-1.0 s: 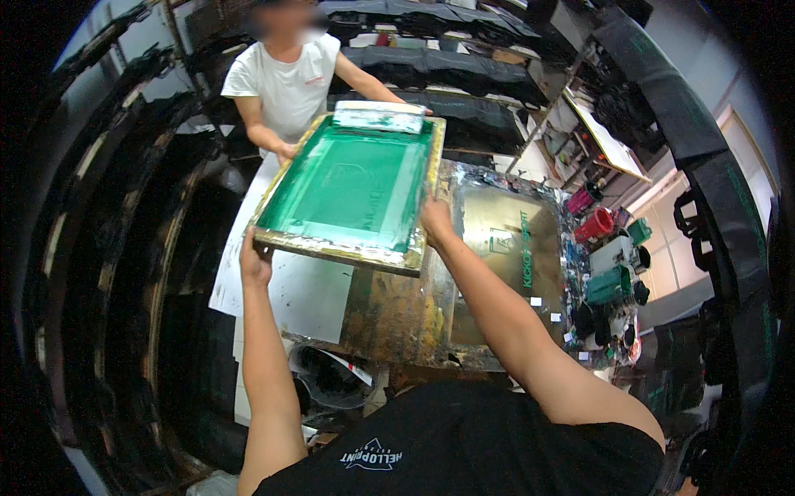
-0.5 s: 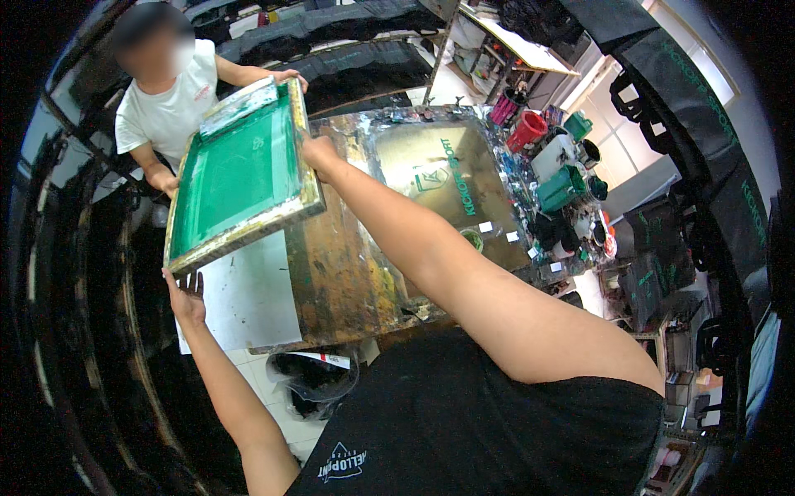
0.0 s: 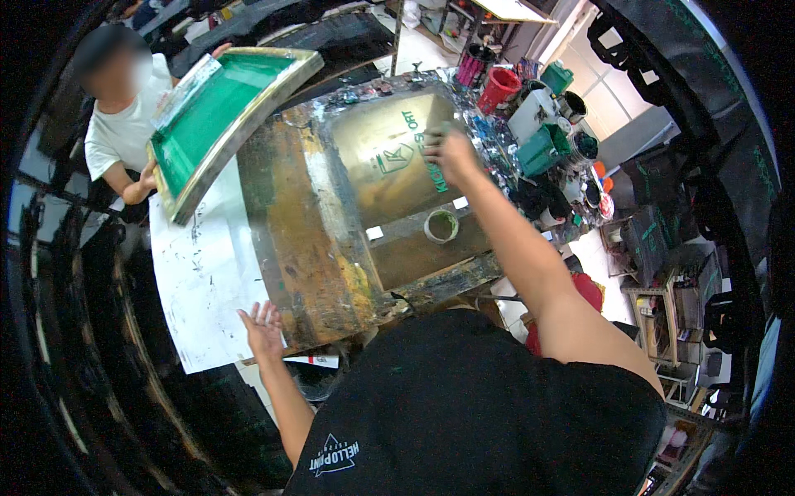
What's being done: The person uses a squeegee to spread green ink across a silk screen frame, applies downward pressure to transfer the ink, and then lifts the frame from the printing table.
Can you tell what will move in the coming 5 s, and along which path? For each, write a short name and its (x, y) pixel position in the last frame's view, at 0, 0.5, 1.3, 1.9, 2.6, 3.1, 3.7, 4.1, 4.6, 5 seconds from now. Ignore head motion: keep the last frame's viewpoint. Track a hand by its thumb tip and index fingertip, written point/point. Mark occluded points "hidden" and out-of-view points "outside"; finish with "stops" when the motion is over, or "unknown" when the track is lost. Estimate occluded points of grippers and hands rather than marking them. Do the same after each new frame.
small gray-green rag: (437, 134) (518, 260) (389, 248) (366, 286) (353, 299) (488, 249) (520, 288) (501, 262) hidden hidden
left hand: (237, 312)/(258, 302) (358, 266)/(367, 272) (383, 246)/(387, 238) (329, 299)/(353, 271) (335, 304)/(344, 299) (339, 360)/(353, 365) (393, 396)/(388, 399) (361, 320)/(350, 321) (381, 306)/(350, 295) (388, 310)/(354, 290)
right hand: (443, 129)/(427, 133) (517, 254)/(512, 258) (397, 257)/(385, 241) (364, 297)/(345, 272) (346, 300)/(336, 286) (484, 249)/(476, 245) (528, 294)/(527, 287) (497, 259)/(505, 259) (485, 261)/(478, 248) (479, 247)/(477, 236)

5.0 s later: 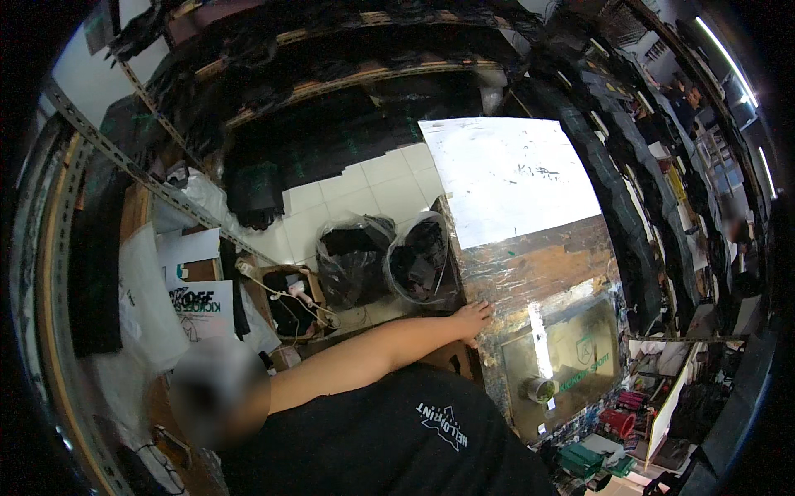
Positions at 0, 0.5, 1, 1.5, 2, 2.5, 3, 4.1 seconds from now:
left hand: (474, 348)/(493, 318) (482, 349)/(488, 324) (504, 287)/(489, 254) stops
right hand: (502, 421)/(508, 419) (496, 424)/(500, 427) (496, 428)/(489, 441) (488, 429)/(493, 440) (482, 429)/(485, 443) (480, 430)/(486, 443) (482, 437)/(489, 444) (494, 439)/(489, 441)

